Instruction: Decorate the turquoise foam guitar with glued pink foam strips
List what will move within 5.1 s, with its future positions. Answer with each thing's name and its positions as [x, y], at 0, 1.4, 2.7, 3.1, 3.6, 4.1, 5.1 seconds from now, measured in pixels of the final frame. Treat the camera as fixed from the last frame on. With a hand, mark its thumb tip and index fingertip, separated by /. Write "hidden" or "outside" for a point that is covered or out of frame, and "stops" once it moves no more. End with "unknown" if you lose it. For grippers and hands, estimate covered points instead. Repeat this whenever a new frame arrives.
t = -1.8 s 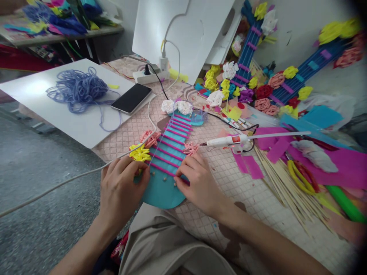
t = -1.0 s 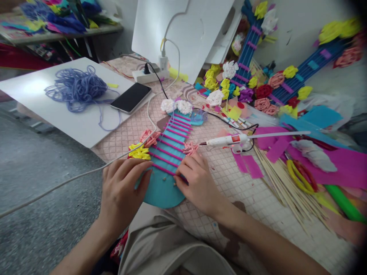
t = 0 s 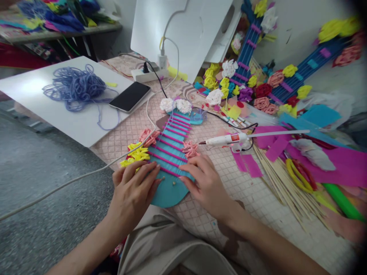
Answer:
left hand: [159, 179]/[163, 169] [158, 181]/[163, 169] [157, 180]/[163, 168] [157, 180]/[163, 169] [157, 180]/[163, 169] [162, 176]/[168, 163] [189, 135]/[192, 139]
right hand: [183, 176]/[179, 171] [202, 175]/[189, 169] [211, 183]/[202, 178] [201, 185]/[195, 179] [215, 179]/[216, 187] [229, 166]/[229, 173] [239, 149]/[236, 143]

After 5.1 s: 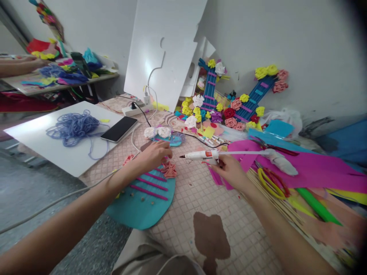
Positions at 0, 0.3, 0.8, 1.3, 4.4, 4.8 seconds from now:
white hot glue gun: [206, 155] [207, 155] [201, 149] [186, 150] [170, 112] [171, 114]
left hand: [166, 157]/[170, 160] [168, 156]/[167, 162] [161, 160]/[158, 164] [152, 182]/[152, 186] [135, 225]/[137, 219] [130, 228]/[133, 221]
right hand: [211, 164]/[210, 160] [212, 164]/[211, 160] [207, 160]/[208, 158] [192, 158]/[194, 155] [171, 118]/[174, 115] [179, 126]/[183, 121]

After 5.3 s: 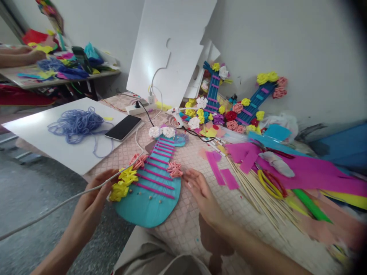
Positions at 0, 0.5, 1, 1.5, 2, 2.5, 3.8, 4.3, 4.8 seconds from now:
turquoise foam guitar with pink strips and flowers: [154, 177] [182, 188] [195, 194] stops
short strand of blue-purple yarn: hidden hidden hidden hidden [204, 137] [227, 152] [210, 191] [205, 181] hidden
left hand: [112, 181]/[117, 172] [142, 199]/[142, 184] [158, 190]/[158, 176] [187, 131]/[186, 127] [196, 130]/[195, 132] [216, 153]/[217, 150] [200, 190]/[208, 186] [198, 193]/[201, 194] [201, 194]/[202, 198]
right hand: [190, 183]/[188, 172] [220, 194]/[217, 182] [239, 196]/[231, 188] [228, 169]/[223, 168] [227, 162]/[222, 158] [244, 155]/[240, 159] [217, 200]/[212, 203] [213, 172]/[211, 174] [181, 120]/[182, 118]

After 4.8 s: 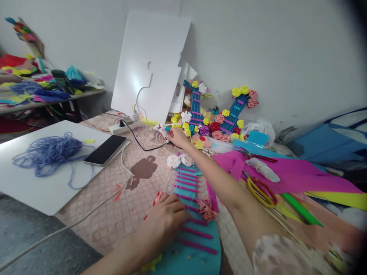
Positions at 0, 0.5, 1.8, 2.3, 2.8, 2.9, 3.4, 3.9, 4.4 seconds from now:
white hot glue gun: [162, 131] [174, 116] outside outside outside outside outside stops
left hand: [191, 220]/[193, 224] [186, 215]/[188, 218] [182, 229]/[183, 230] stops
right hand: [168, 136]/[169, 133] [173, 124]/[174, 123] outside outside outside outside outside outside outside

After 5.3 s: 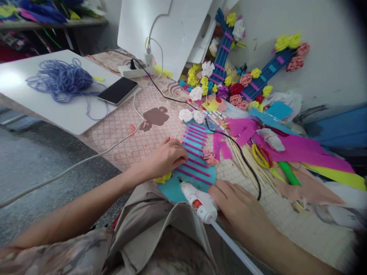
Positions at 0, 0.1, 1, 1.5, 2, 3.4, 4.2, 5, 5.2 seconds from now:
white hot glue gun: [198, 202] [198, 202] [239, 185] [249, 177] hidden [170, 111] stops
short strand of blue-purple yarn: [189, 161] [189, 161] [191, 169] [193, 170] [196, 165] [188, 158] [189, 167] [187, 164] [187, 164]
left hand: [187, 161]/[186, 164] [187, 161]/[186, 164] [185, 171]/[185, 173] [177, 186]/[182, 185] [179, 188]/[184, 186] [181, 188]/[183, 185] [182, 187]/[184, 185] [181, 197]/[185, 184] [181, 198]/[185, 184]
right hand: [214, 198]/[214, 206] [214, 199]/[214, 206] [229, 191]/[230, 192] [236, 183]/[233, 178] unknown

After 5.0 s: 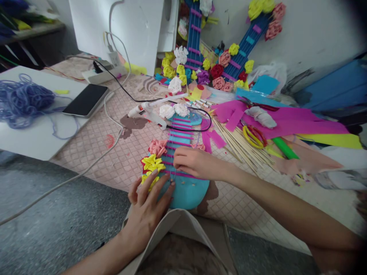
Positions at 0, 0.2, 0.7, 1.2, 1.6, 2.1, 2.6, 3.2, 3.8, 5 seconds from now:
short strand of blue-purple yarn: [174, 166] [174, 165] [173, 165] [173, 165] [173, 165] [173, 159] [179, 153] [178, 149] [179, 149] [177, 144]
left hand: [173, 202]/[176, 187] [173, 204]/[176, 188] [168, 206]/[168, 203] [167, 203]/[167, 205] [156, 191]/[158, 193] [155, 163]/[160, 160] [158, 143]/[161, 144] [156, 136]/[157, 136] [152, 130]/[151, 134] [179, 134]/[182, 135]
right hand: [177, 168]/[177, 172] [176, 166]/[176, 169] [174, 166]/[175, 168] [174, 165]/[175, 168] [175, 165]/[175, 167] [175, 158]/[177, 160] [185, 140]/[184, 142] [185, 125]/[184, 127] [186, 123]/[183, 126] [193, 116]/[195, 120]

